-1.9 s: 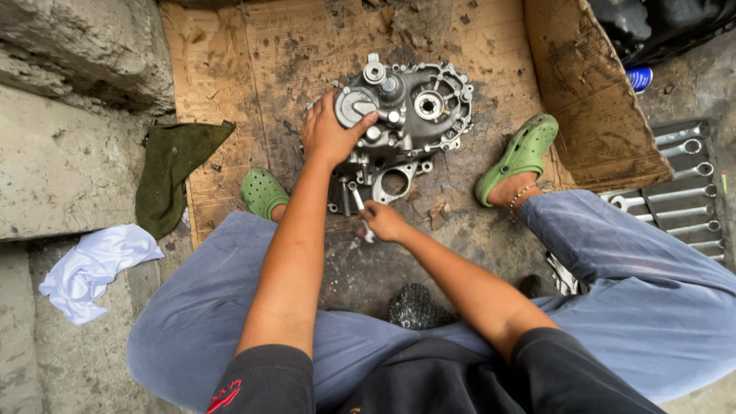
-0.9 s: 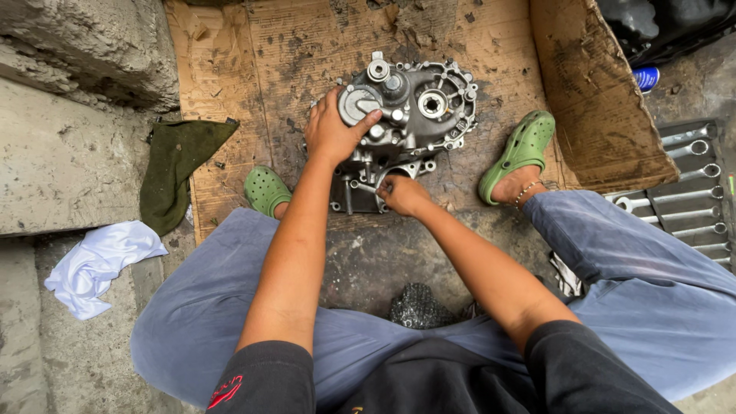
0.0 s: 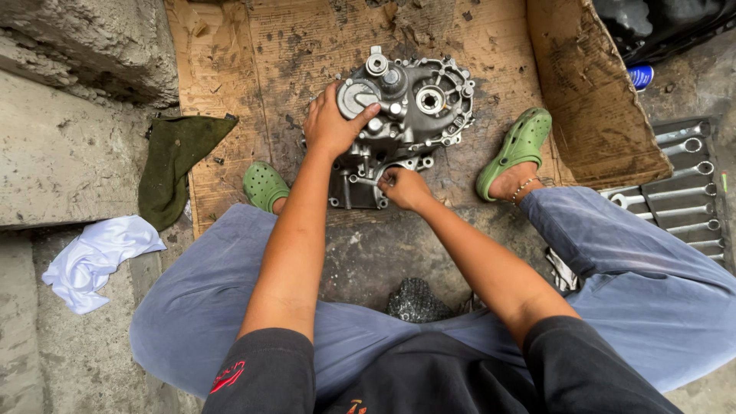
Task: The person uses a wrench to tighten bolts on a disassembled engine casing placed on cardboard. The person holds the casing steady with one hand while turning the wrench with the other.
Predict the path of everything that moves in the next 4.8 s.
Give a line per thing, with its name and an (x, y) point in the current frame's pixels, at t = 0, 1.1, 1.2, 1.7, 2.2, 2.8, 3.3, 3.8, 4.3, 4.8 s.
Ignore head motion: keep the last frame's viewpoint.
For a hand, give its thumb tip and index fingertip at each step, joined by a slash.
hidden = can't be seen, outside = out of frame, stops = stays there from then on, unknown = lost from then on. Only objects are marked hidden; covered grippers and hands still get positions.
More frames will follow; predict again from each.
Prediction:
silver combination wrench: (375, 183) (355, 214) (363, 212) (377, 179) (376, 182) (349, 208) (376, 184) (374, 189) (373, 202) (375, 180)
right hand: (379, 184)/(386, 181) (353, 213)/(353, 213) (361, 214)/(360, 212) (381, 181)/(388, 181) (378, 182)/(387, 182) (349, 202)/(347, 203) (378, 185)/(383, 188) (372, 188)/(376, 192) (374, 202)/(374, 206) (376, 181)/(386, 185)

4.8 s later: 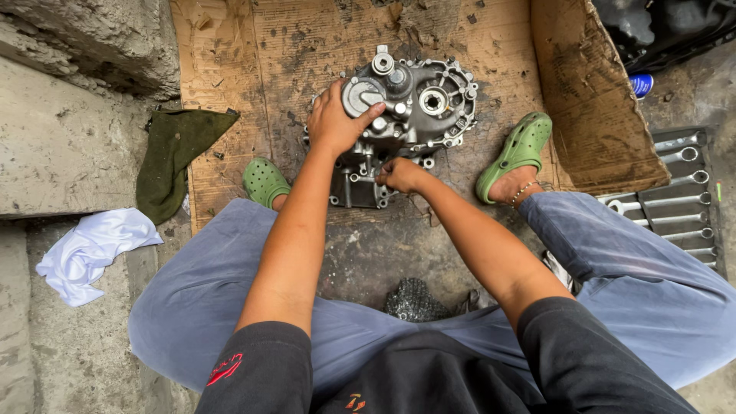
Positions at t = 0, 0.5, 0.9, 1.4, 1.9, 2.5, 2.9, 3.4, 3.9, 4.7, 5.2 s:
silver combination wrench: (375, 179) (355, 199) (376, 189) (368, 203) (374, 201) (376, 184) (359, 210) (377, 182) (369, 202) (378, 180) (354, 208)
right hand: (376, 180)/(386, 185) (355, 197)/(352, 201) (379, 190)/(386, 196) (363, 196)/(363, 201) (379, 199)/(378, 203) (376, 185)/(383, 190) (359, 207)/(358, 209) (379, 182)/(385, 186) (365, 197)/(361, 200) (379, 181)/(385, 185) (353, 200)/(351, 204)

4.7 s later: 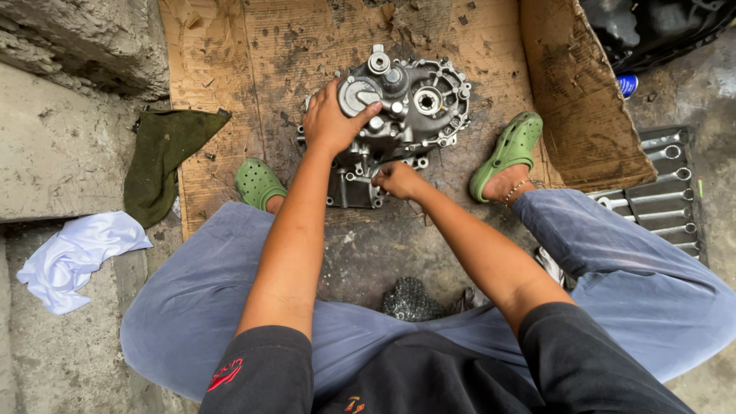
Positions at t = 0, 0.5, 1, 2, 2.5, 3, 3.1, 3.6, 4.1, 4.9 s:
silver combination wrench: (371, 181) (348, 208) (371, 190) (357, 212) (368, 180) (361, 202) (345, 208) (354, 208) (372, 186) (361, 204)
right hand: (373, 181)/(379, 185) (348, 200)/(345, 204) (373, 191)/(376, 195) (355, 205)/(354, 209) (368, 182)/(378, 186) (357, 195)/(358, 204) (349, 201)/(347, 208) (356, 207)/(354, 210) (378, 188)/(383, 188) (360, 203)/(360, 202)

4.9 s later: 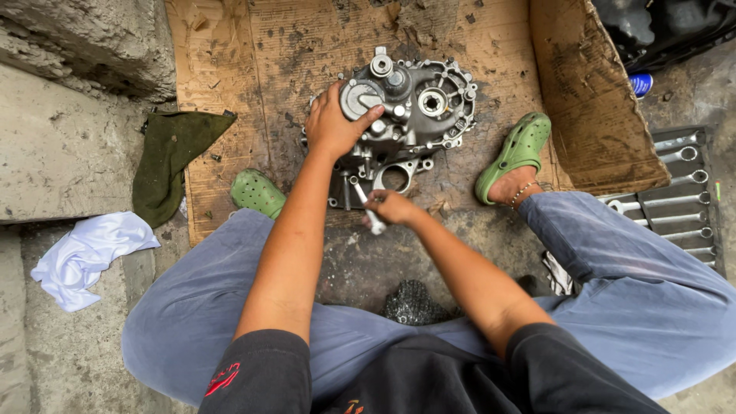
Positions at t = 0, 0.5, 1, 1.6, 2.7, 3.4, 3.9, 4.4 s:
silver combination wrench: (366, 205) (370, 202) (375, 184) (357, 214) (375, 183) (354, 209) (371, 198) (375, 181)
right hand: (365, 204)/(364, 203) (369, 206)/(369, 206) (376, 187)/(382, 188) (357, 210)/(356, 210) (374, 183)/(384, 189) (354, 201)/(350, 203) (373, 200)/(371, 201) (379, 183)/(384, 184)

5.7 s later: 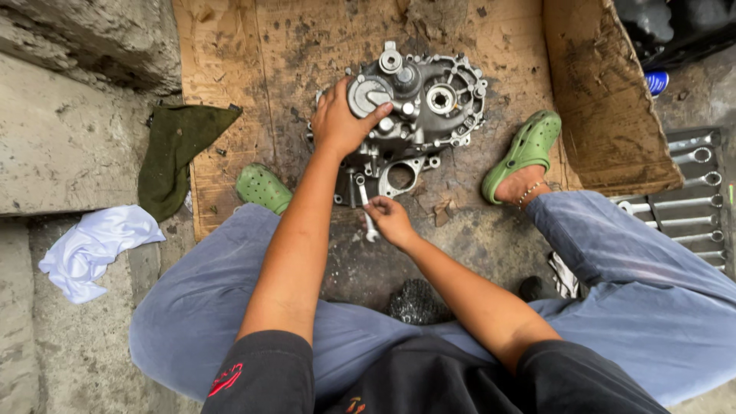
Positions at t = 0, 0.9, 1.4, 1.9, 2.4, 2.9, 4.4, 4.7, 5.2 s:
silver combination wrench: (367, 209) (379, 184) (358, 207) (382, 181) (379, 182) (348, 205) (369, 207) (380, 182) (357, 207)
right hand: (367, 204)/(365, 206) (379, 184)/(386, 188) (358, 200)/(355, 200) (384, 183)/(390, 185) (378, 182)/(385, 185) (350, 197)/(347, 196) (368, 202)/(367, 200) (380, 181)/(383, 184) (355, 201)/(356, 200)

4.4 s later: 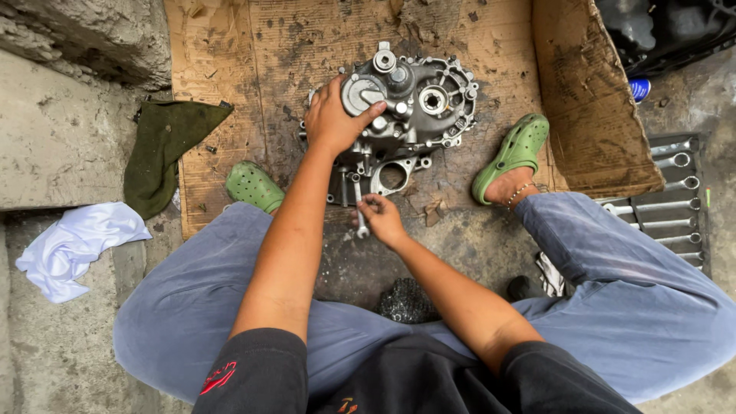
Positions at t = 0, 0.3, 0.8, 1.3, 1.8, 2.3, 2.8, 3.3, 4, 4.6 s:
silver combination wrench: (360, 207) (372, 182) (348, 207) (371, 186) (368, 190) (362, 207) (371, 178) (347, 209) (371, 181) (365, 206)
right hand: (360, 202)/(359, 200) (371, 181)/(374, 184) (347, 201)/(347, 200) (373, 187)/(376, 191) (364, 189)/(368, 195) (361, 199)/(359, 202) (372, 180)/(382, 185) (347, 201)/(345, 205) (367, 181)/(374, 186) (362, 195)/(362, 196)

